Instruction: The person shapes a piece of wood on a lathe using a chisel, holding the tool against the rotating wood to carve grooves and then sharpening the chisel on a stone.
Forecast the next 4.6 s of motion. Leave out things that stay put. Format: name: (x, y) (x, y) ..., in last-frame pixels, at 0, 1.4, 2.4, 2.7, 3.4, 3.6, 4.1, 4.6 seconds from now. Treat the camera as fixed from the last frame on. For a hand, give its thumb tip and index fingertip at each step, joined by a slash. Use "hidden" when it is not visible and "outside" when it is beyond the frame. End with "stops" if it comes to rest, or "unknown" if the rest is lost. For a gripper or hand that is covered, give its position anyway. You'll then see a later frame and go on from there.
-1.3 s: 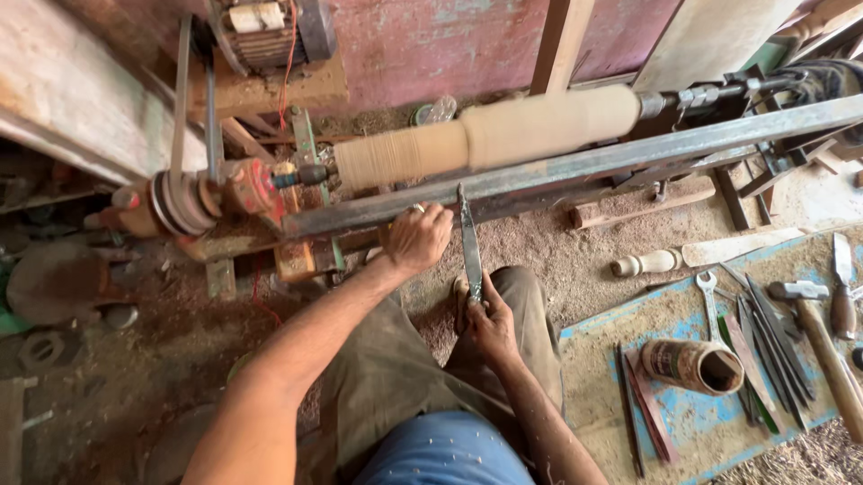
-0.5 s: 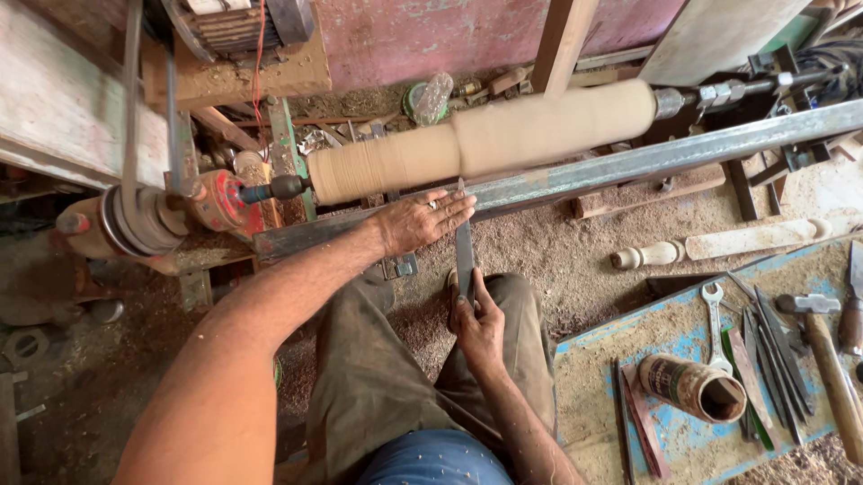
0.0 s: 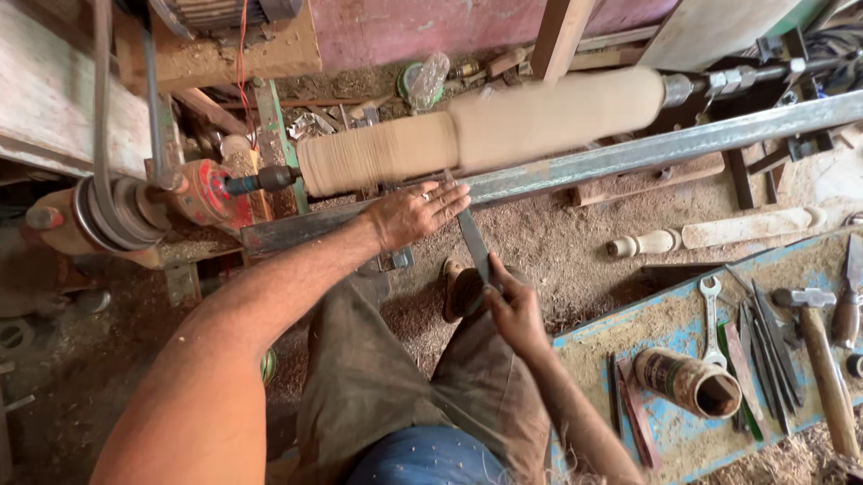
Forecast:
flat steel chisel: (475, 245) (479, 237) (460, 245) (439, 252) (459, 245) (441, 246) (412, 303) (398, 322)
left hand: (430, 194)/(465, 194) (433, 197)/(457, 194) (416, 206)/(444, 201) (417, 201)/(447, 198) (418, 199)/(440, 193) (419, 203)/(440, 194) (396, 280)/(390, 252) (368, 292)/(380, 296)
right hand: (486, 289)/(491, 253) (504, 281)/(503, 245) (480, 294)/(479, 256) (433, 304)/(448, 271) (480, 292)/(481, 255) (442, 295)/(451, 260) (416, 331)/(422, 300) (402, 344)/(408, 311)

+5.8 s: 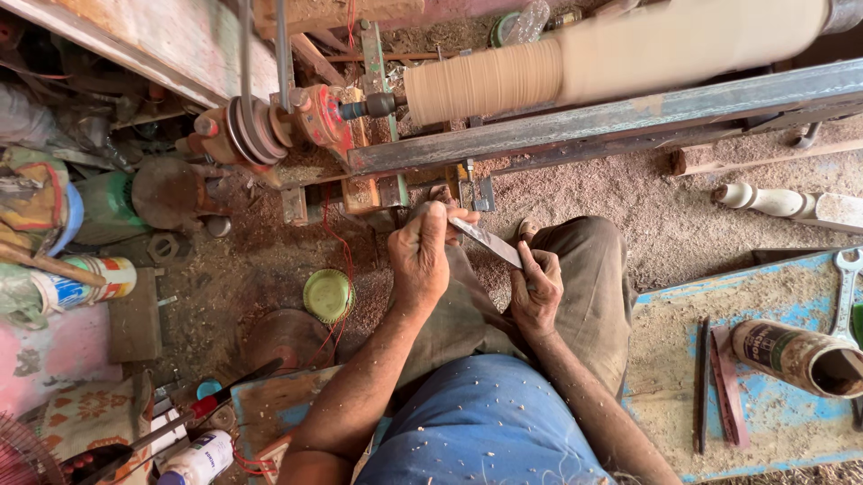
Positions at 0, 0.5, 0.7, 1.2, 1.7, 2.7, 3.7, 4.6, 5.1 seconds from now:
flat steel chisel: (502, 249) (529, 265) (543, 271) (543, 286) (674, 360) outside (708, 459) (711, 408) (693, 405)
dark rectangular sharpening stone: hidden hidden hidden hidden hidden (817, 359) (650, 368) (659, 347) (664, 343)
left hand: (437, 210)/(465, 214) (507, 233)/(505, 206) (531, 235)/(532, 208) (530, 219)/(528, 233) (704, 282)/(701, 296) (786, 355)/(784, 337) (635, 380)/(636, 379) (641, 365)/(636, 363) (645, 363)/(637, 359)
right hand: (515, 268)/(521, 243) (537, 299)/(524, 290) (547, 308)/(524, 286) (561, 330)/(530, 313) (660, 403)/(658, 352) outside (690, 430)/(698, 407) (699, 394)/(709, 373) (689, 411)/(697, 389)

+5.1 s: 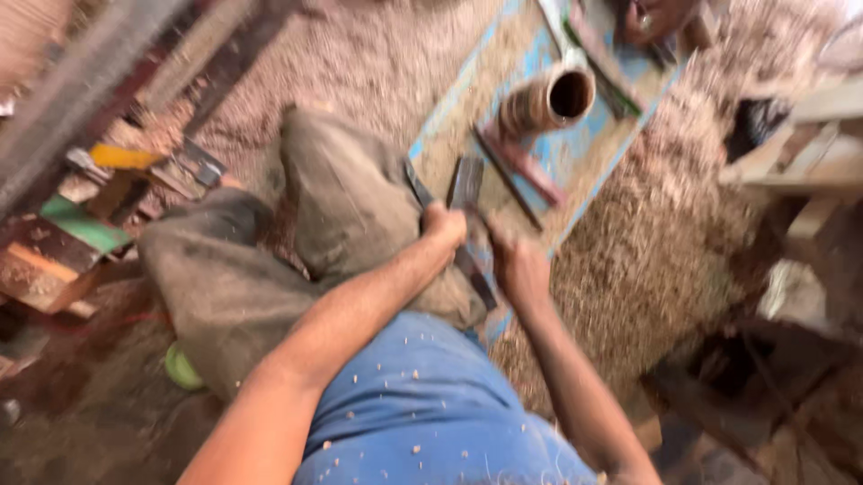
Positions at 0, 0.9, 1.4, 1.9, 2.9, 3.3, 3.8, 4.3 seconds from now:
flat steel chisel: (496, 236) (499, 209) (501, 211) (507, 227) (509, 208) (513, 207) (501, 235) (502, 232)
left hand: (459, 216)/(454, 216) (464, 220)/(456, 214) (463, 216)/(456, 206) (464, 220)/(460, 214) (468, 213)/(461, 208) (465, 206)/(468, 203) (465, 208)/(472, 209) (467, 206)/(471, 201)
right hand: (496, 243)/(492, 220) (496, 224)/(504, 203) (501, 219)/(503, 202) (499, 224)/(507, 225) (504, 214)/(511, 218) (501, 213)/(508, 187) (498, 242)/(496, 217) (504, 239)/(498, 213)

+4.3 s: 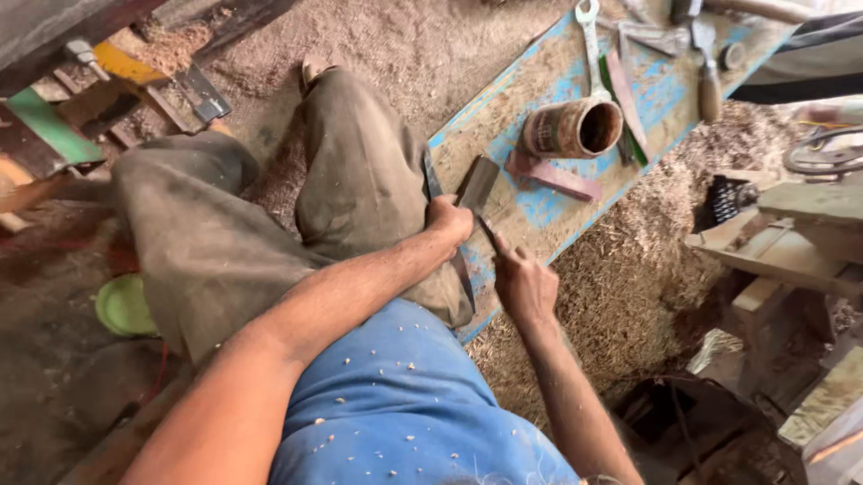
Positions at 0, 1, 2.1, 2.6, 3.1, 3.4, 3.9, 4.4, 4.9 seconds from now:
flat steel chisel: (498, 244) (487, 240) (506, 193) (504, 215) (501, 211) (498, 231) (505, 201) (502, 205) (502, 231)
right hand: (498, 251)/(497, 226) (491, 244)/(490, 222) (497, 205)/(510, 181) (496, 226)/(499, 201) (498, 218)/(494, 192) (496, 232)/(488, 206) (500, 213)/(495, 190) (502, 209)/(500, 197) (495, 235)/(491, 213)

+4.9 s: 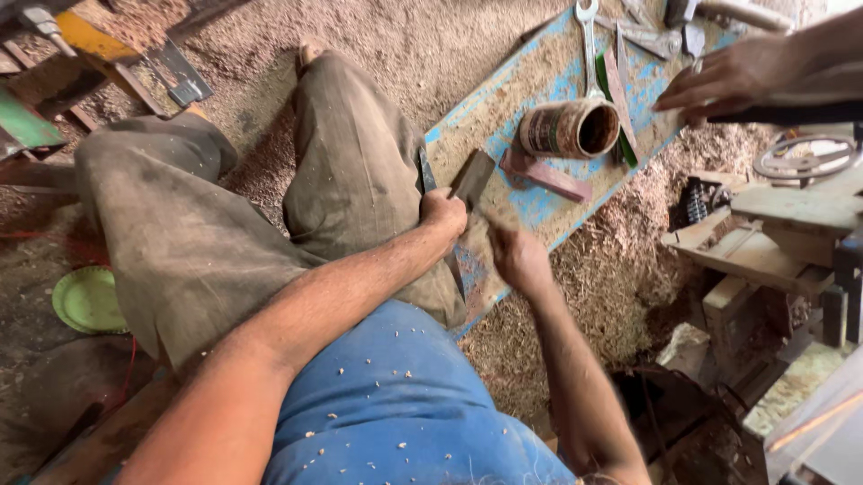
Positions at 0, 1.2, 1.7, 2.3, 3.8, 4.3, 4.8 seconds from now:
flat steel chisel: (496, 232) (445, 231) (179, 82) (128, 38) (155, 11) (89, 50) (105, 50)
dark rectangular sharpening stone: (472, 181) (392, 213) stops
left hand: (456, 202)/(462, 201) (408, 131)/(412, 151) outside outside outside outside outside
right hand: (490, 235)/(486, 214) (442, 270)/(447, 234) (224, 176)/(226, 100) (160, 117)/(157, 46) (218, 66)/(189, 3) (117, 128)/(122, 58) (155, 124)/(138, 52)

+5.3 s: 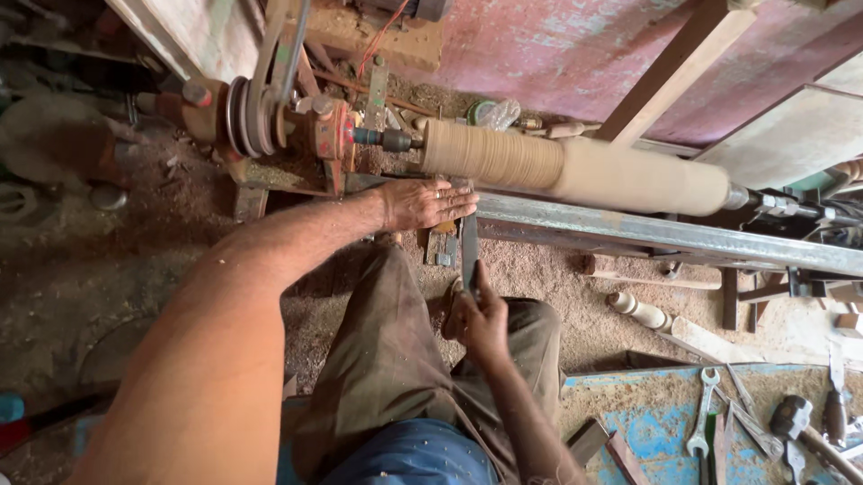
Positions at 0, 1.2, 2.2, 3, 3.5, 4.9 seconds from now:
flat steel chisel: (469, 251) (461, 244) (454, 259) (457, 254) (466, 255) (440, 252)
left hand: (441, 205)/(473, 203) (423, 199)/(450, 195) (440, 212)/(475, 213) (440, 209)/(475, 209) (438, 207)/(473, 208) (430, 202)/(461, 200)
right hand: (462, 297)/(478, 264) (466, 288)/(476, 253) (442, 297)/(464, 266) (444, 295)/(464, 265) (469, 299)/(480, 266) (423, 294)/(446, 264)

